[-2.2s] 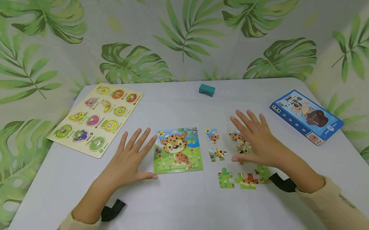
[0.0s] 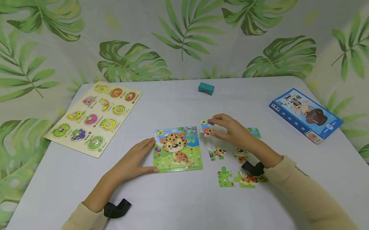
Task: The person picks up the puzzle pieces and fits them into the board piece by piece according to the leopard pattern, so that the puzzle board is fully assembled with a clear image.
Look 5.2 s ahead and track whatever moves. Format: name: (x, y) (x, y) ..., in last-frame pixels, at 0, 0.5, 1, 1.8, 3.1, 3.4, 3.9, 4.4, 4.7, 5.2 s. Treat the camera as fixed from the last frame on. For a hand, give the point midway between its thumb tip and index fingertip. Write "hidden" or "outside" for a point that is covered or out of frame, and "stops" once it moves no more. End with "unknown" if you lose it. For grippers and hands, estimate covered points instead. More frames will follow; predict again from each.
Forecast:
puzzle piece with yellow logo and sky: (207, 128) (170, 130) (163, 135) stops
right hand: (212, 129) (177, 130) (171, 137) (168, 137) (231, 123) (241, 127) (243, 132) (242, 135) stops

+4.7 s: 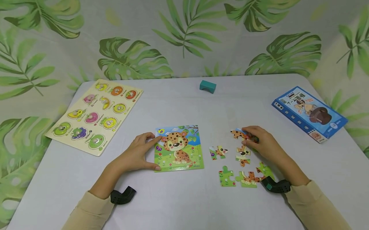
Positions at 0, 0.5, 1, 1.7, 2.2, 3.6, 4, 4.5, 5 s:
puzzle piece with spotted leopard forehead: (239, 134) (240, 134) (233, 129) (178, 134) stops
left hand: (164, 151) (164, 151) (164, 151) (166, 148) (172, 145) unknown
right hand: (243, 134) (244, 134) (237, 130) (184, 134) (180, 134) (228, 118) (258, 119) (262, 127) (260, 130)

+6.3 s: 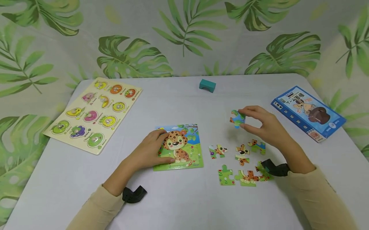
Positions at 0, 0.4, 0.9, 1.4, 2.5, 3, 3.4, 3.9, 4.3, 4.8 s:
puzzle piece with sky and leafy branch: (238, 119) (198, 128) (191, 133) (191, 133) (192, 130) stops
left hand: (175, 146) (178, 144) (187, 148) (188, 147) (171, 143) (161, 147) stops
right hand: (241, 120) (203, 127) (193, 133) (190, 135) (212, 129) (227, 141) (224, 147) (222, 150) (223, 152) (221, 148)

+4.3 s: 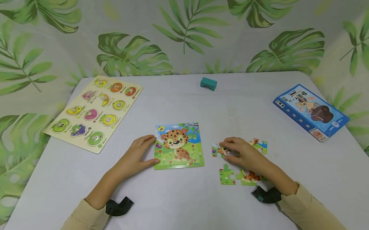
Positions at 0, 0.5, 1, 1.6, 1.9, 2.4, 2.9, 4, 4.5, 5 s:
puzzle piece with purple butterfly and cheek: (220, 149) (217, 145) (177, 139) (164, 145) stops
right hand: (224, 151) (222, 147) (187, 140) (172, 145) (170, 144) (170, 144) (177, 141) (249, 144) (244, 152) (243, 152)

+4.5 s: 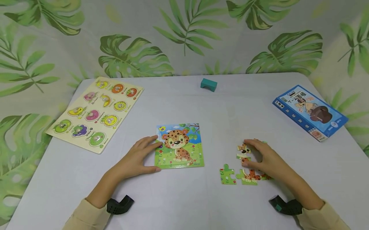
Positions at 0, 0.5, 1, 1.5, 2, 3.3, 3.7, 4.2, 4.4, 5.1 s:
puzzle piece with leopard nose and eye: (244, 152) (243, 153) (225, 142) (185, 137) (179, 145) stops
left hand: (164, 155) (165, 155) (165, 155) (165, 154) (168, 152) (176, 157) (176, 157) unknown
right hand: (244, 152) (243, 152) (225, 143) (188, 138) (181, 143) (179, 143) (186, 139) (241, 130) (254, 132) (261, 141)

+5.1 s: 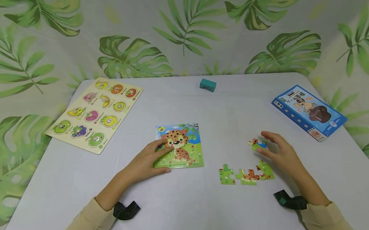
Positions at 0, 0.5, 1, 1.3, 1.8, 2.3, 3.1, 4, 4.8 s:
puzzle piece with ear, sky and grass: (259, 145) (258, 145) (258, 146) (259, 143) (225, 134) (193, 142) stops
left hand: (175, 158) (175, 157) (175, 157) (175, 158) (177, 157) (178, 158) (185, 155) (181, 155) (163, 154)
right hand: (260, 140) (257, 143) (257, 145) (256, 141) (224, 135) (191, 142) (188, 145) (204, 141) (229, 166)

